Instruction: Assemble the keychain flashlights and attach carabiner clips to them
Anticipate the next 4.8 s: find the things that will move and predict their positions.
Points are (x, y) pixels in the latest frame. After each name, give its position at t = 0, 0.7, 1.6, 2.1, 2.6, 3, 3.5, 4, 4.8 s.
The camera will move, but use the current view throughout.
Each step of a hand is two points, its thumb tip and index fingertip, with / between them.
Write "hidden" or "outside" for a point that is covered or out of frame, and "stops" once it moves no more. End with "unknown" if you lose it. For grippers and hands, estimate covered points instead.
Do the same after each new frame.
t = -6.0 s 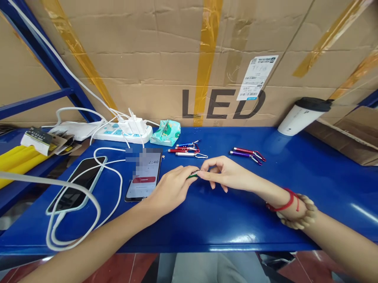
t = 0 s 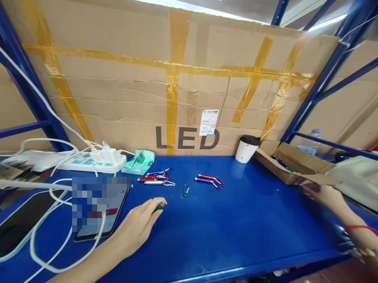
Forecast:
green keychain flashlight: (158, 207) (165, 191) (169, 207) (172, 208) (170, 199) (169, 205) (171, 211) (170, 208) (171, 207)
small metal key ring: hidden (174, 182) (175, 204) (175, 205) (175, 198) (175, 203) (176, 209) (176, 205) (176, 205)
left hand: (159, 208)/(166, 205) (168, 193)/(170, 195) (171, 207)/(171, 212) (170, 209)/(176, 205) (170, 201)/(177, 197) (171, 206)/(170, 207) (171, 211)/(169, 214) (171, 210)/(168, 211) (172, 210)/(175, 206)

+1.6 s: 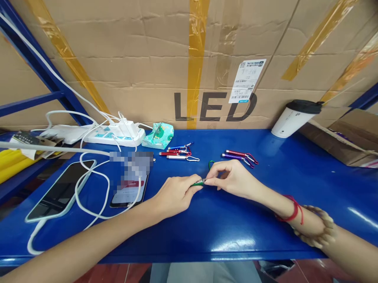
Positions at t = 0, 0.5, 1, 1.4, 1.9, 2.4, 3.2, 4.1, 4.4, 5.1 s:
green keychain flashlight: (197, 183) (201, 185) (198, 175) (197, 181) (199, 187) (199, 184) (199, 183) (200, 183) (198, 178) (200, 185)
left hand: (199, 184)/(199, 188) (198, 185)/(204, 181) (198, 177)/(204, 173) (199, 183)/(198, 183) (199, 187)/(197, 190) (199, 186)/(196, 187) (200, 186)/(203, 183) (199, 185)/(204, 186) (199, 180)/(205, 181) (201, 185)/(204, 189)
right hand: (202, 184)/(205, 182) (202, 187)/(206, 188) (206, 180)/(203, 171) (208, 182)/(206, 181) (202, 187)/(202, 186) (203, 184)/(203, 185) (203, 184)/(207, 190) (199, 179)/(205, 194) (203, 178)/(206, 189) (212, 185)/(211, 189)

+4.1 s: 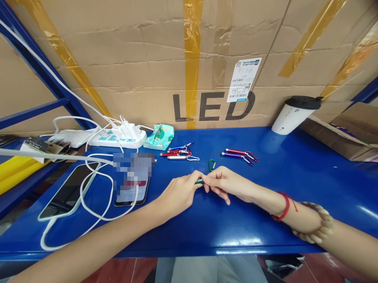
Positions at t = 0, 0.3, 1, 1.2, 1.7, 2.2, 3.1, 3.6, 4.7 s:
green keychain flashlight: (199, 182) (198, 176) (200, 183) (199, 183) (197, 182) (194, 174) (196, 187) (193, 182) (193, 176)
small metal key ring: hidden hidden hidden hidden (201, 177) (198, 169) (203, 186) (200, 178) (199, 169)
left hand: (198, 183)/(204, 184) (198, 178)/(205, 179) (201, 183)/(203, 187) (199, 185)/(202, 186) (196, 183)/(196, 184) (195, 175)/(200, 172) (197, 188)/(196, 189) (195, 183)/(193, 184) (199, 177)/(199, 167)
right hand: (198, 177)/(205, 192) (201, 176)/(206, 187) (212, 183)/(211, 187) (210, 182)/(210, 188) (195, 178)/(208, 191) (199, 170)/(201, 175) (197, 188)/(203, 185) (195, 183)/(198, 180) (199, 173)/(194, 167)

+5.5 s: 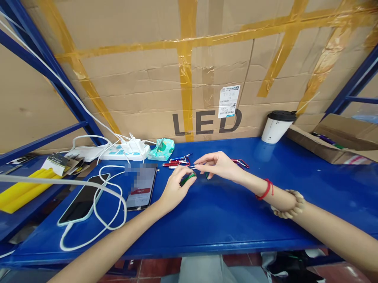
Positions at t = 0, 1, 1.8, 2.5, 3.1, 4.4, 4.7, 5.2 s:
green keychain flashlight: (187, 178) (187, 179) (191, 176) (191, 176) (191, 176) (191, 180) (194, 185) (196, 187)
small metal key ring: (194, 166) (199, 167) (198, 170) (197, 171) (197, 171) (198, 177) (201, 182) (201, 184)
left hand: (194, 176)/(195, 177) (196, 178)/(195, 178) (195, 177)/(196, 177) (194, 177)/(195, 177) (194, 177)/(196, 177) (196, 179)/(198, 183) (197, 185)/(201, 189) (196, 187)/(201, 184)
right hand: (196, 167)/(193, 164) (199, 170)/(198, 167) (197, 173)/(198, 170) (197, 175)/(198, 171) (197, 175)/(198, 172) (197, 177)/(199, 177) (199, 183)/(202, 182) (196, 186)/(200, 187)

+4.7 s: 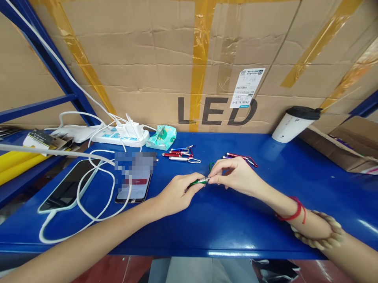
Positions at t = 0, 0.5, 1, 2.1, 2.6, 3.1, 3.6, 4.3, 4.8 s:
green keychain flashlight: (198, 182) (200, 184) (197, 176) (203, 189) (202, 188) (199, 184) stops
small metal key ring: (208, 179) (206, 181) (204, 174) (208, 188) (208, 186) (207, 182) (207, 179) stops
left hand: (203, 183)/(206, 187) (200, 184)/(206, 181) (199, 177)/(207, 172) (201, 190)/(199, 194) (201, 190)/(207, 189) (201, 185)/(207, 183) (201, 181)/(205, 179) (202, 183)/(205, 179) (203, 185)/(206, 180)
right hand: (206, 182)/(208, 179) (202, 184)/(204, 184) (205, 175)/(207, 179) (208, 185)/(207, 190) (205, 189)/(207, 191) (204, 184)/(207, 191) (206, 176)/(205, 189) (207, 175)/(207, 191) (205, 176)/(207, 193)

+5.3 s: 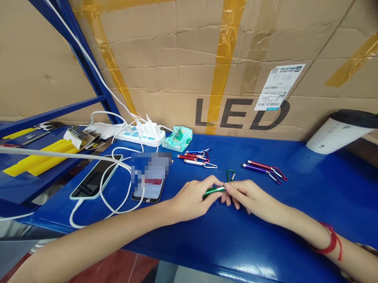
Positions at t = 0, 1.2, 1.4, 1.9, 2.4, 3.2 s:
green keychain flashlight: (214, 190) (218, 189) (219, 194) (220, 190) (220, 191) (221, 198)
small metal key ring: (224, 187) (225, 188) (225, 194) (226, 188) (226, 191) (225, 196)
left hand: (219, 193)/(223, 188) (219, 192)/(222, 191) (218, 196)/(222, 195) (218, 192)/(226, 187) (217, 193)/(225, 190) (217, 198)/(220, 198)
right hand: (224, 184)/(222, 203) (226, 187)/(233, 204) (222, 193)/(237, 214) (224, 189)/(234, 205) (230, 192)/(226, 191) (222, 197)/(223, 199)

